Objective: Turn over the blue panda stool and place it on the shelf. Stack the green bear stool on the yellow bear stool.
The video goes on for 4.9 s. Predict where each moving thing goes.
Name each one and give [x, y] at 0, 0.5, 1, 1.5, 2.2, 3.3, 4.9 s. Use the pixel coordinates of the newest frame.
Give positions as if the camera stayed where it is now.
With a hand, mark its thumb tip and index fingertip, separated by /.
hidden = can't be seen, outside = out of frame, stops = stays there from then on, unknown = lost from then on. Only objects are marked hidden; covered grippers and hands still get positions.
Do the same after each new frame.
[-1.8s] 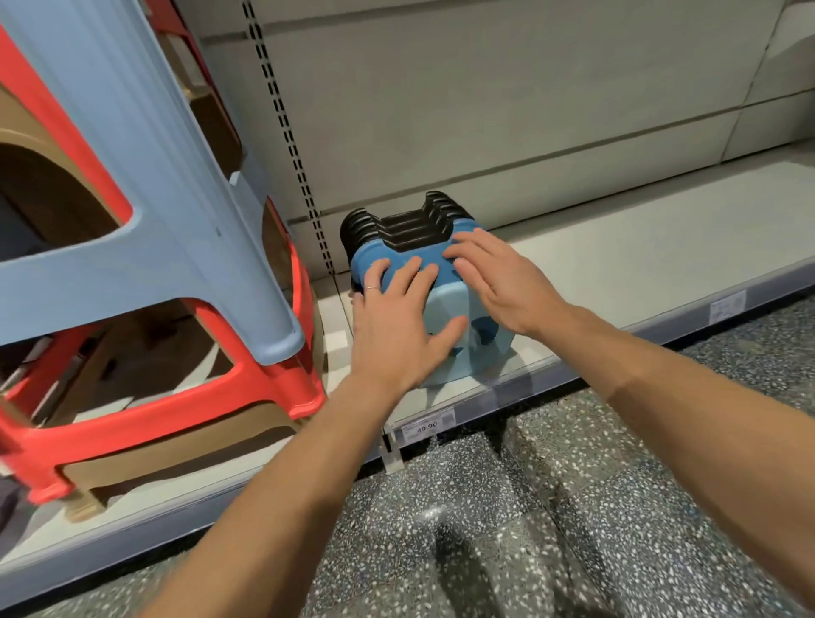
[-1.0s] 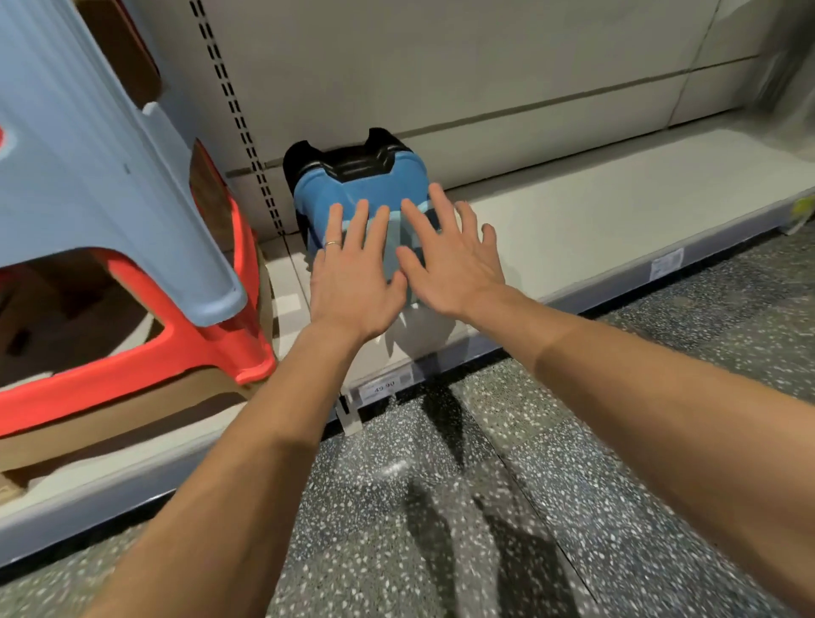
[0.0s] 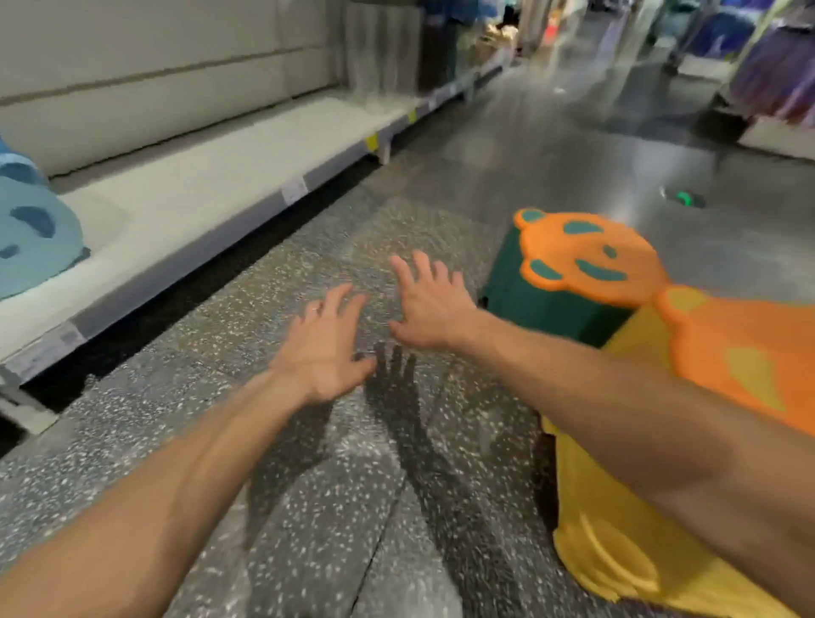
green bear stool with orange top: [573, 280] [573, 280] [554, 300] [489, 301] [461, 322] [453, 309] [486, 148]
left hand: [382, 356]/[364, 287] [528, 335]/[522, 277] [560, 313]/[533, 255] [447, 289]/[465, 231] [388, 277]/[428, 241] [460, 312]/[460, 263] [554, 82]/[531, 5]
right hand: [390, 323]/[396, 256] [508, 275]/[509, 208] [554, 244]/[563, 191] [513, 273]/[507, 216] [462, 311]/[457, 257] [473, 267]/[476, 238] [547, 81]/[581, 4]

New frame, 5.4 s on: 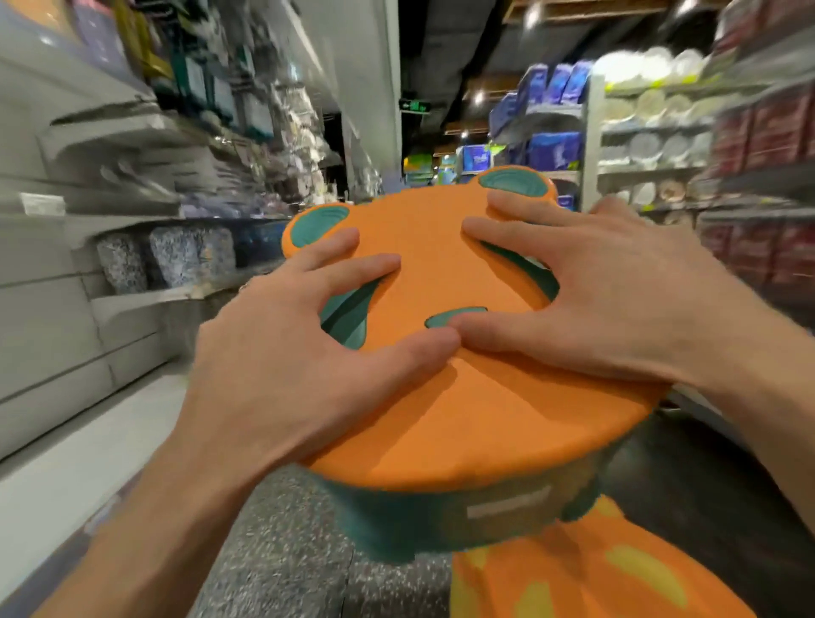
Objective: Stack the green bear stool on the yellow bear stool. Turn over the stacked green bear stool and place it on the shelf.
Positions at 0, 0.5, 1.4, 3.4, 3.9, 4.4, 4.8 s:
green bear stool with orange top: [458, 363] [612, 550] outside outside outside outside outside
yellow bear stool stack with orange top: [586, 576] [586, 576] [586, 576] hidden [601, 551] [550, 555] [560, 518]
left hand: [472, 341]/[421, 237] [609, 474]/[551, 393] outside/[563, 550] [519, 533]/[503, 467] outside outside outside
right hand: [447, 321]/[455, 200] [624, 465]/[577, 383] [567, 533]/[556, 476] [517, 520]/[512, 461] unknown

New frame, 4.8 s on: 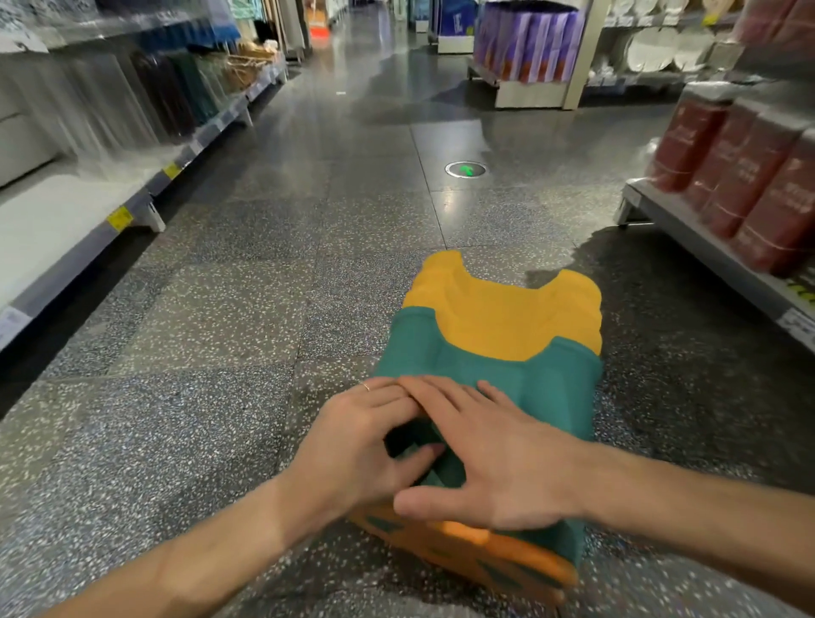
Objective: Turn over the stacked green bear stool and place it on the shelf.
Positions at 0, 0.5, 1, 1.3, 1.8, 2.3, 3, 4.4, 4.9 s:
green bear stool with orange top: [481, 452] [473, 454] [469, 446] [441, 451] [446, 457] [257, 456] outside outside outside
yellow bear stool stack with orange top: [503, 312] [506, 302] [518, 318] [459, 314] [457, 320] [241, 279] outside outside outside
left hand: [437, 440]/[427, 418] [465, 374]/[449, 310] [463, 355]/[457, 281] [403, 362]/[377, 282] [397, 368]/[374, 298] [154, 373]/[136, 292] outside outside unknown
right hand: [397, 498]/[399, 375] [463, 345]/[476, 293] [544, 360]/[561, 315] [504, 347]/[513, 303] [494, 373]/[525, 304] [301, 338]/[338, 246] outside outside outside

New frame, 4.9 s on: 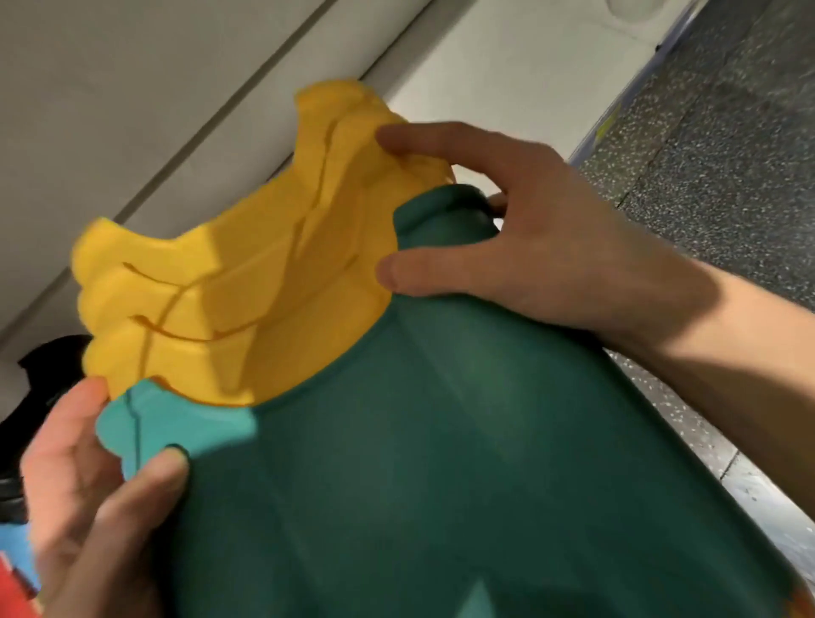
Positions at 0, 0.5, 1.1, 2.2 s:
green bear stool with orange top: [439, 465] [327, 383] [286, 343] [232, 311]
yellow bear stool stack with orange top: [261, 280] [214, 232] [156, 219] [94, 228]
right hand: [383, 276]/[374, 130] [297, 217]/[300, 142] [265, 262]/[268, 165] [327, 325]/[333, 230]

